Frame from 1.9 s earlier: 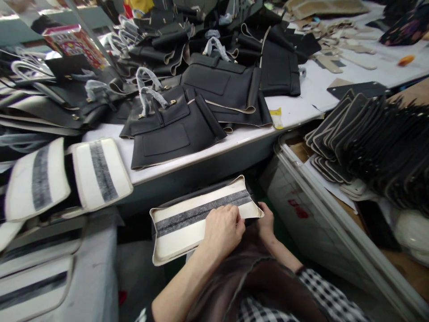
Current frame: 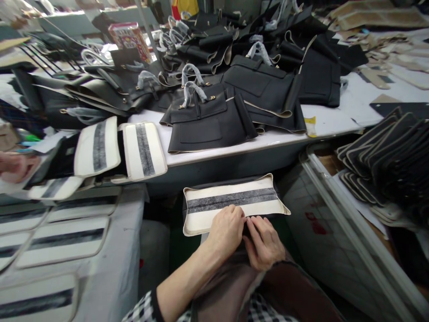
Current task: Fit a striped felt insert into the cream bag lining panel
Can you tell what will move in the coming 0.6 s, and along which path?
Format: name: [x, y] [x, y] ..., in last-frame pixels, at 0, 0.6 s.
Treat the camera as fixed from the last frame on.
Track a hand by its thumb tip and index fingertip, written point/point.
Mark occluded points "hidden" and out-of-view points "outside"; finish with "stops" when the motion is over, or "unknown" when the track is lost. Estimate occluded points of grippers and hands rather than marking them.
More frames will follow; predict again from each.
left hand: [242, 218]/[242, 219] [232, 224]/[229, 227]

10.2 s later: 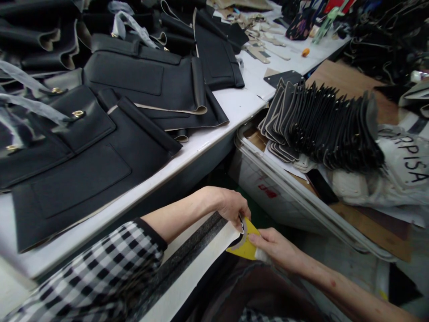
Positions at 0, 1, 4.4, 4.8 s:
black bag with cream striped base panel: [191, 259] [176, 293] [188, 263] [190, 260]
yellow notched scraper tool: [249, 245] [231, 252] [216, 185] [233, 198]
left hand: [241, 232]/[250, 226] [251, 222]/[236, 201] [212, 204]/[214, 207] [215, 206]/[203, 183]
right hand: [247, 235]/[247, 248] [229, 231]/[234, 273] [215, 191]/[221, 196] [231, 195]/[234, 199]

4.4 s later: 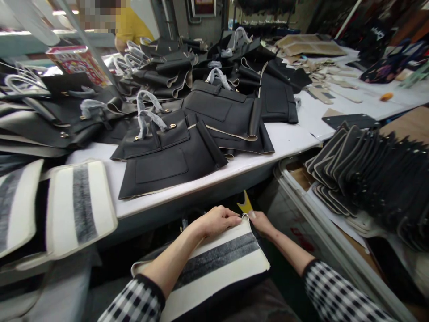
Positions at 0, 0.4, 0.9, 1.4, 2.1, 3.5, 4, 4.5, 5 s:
black bag with cream striped base panel: [209, 264] [210, 262] [212, 261] [211, 260] [210, 263] [196, 267] [192, 264] [189, 264] [168, 284]
yellow notched scraper tool: [247, 207] [263, 225] [255, 211] [255, 214] [256, 223] [158, 243] [143, 251] stops
left hand: [242, 221]/[242, 226] [245, 224]/[238, 200] [244, 222]/[243, 208] [244, 221]/[238, 224] [245, 219]/[236, 225] [137, 257]/[163, 258] [147, 252]/[158, 254] [116, 265]/[135, 254] [123, 286]/[126, 271]
right hand: [246, 212]/[249, 219] [262, 220]/[263, 227] [237, 201]/[249, 204] [236, 204]/[248, 206] [238, 209]/[246, 214] [134, 242]/[160, 234] [110, 264]/[140, 244] [106, 276]/[135, 250] [105, 278]/[135, 252]

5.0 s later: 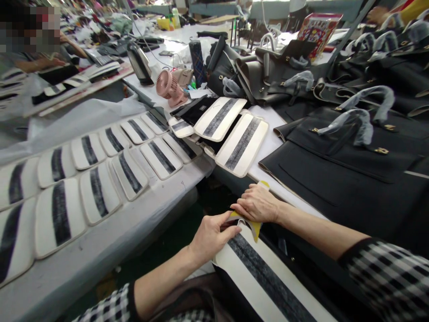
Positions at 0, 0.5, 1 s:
yellow notched scraper tool: [254, 222] [256, 228] [255, 240]
left hand: [241, 229]/[243, 219] [240, 228]/[236, 233] [240, 210]/[249, 223]
right hand: [232, 207]/[246, 210] [235, 211]/[248, 216] [241, 216]/[252, 227]

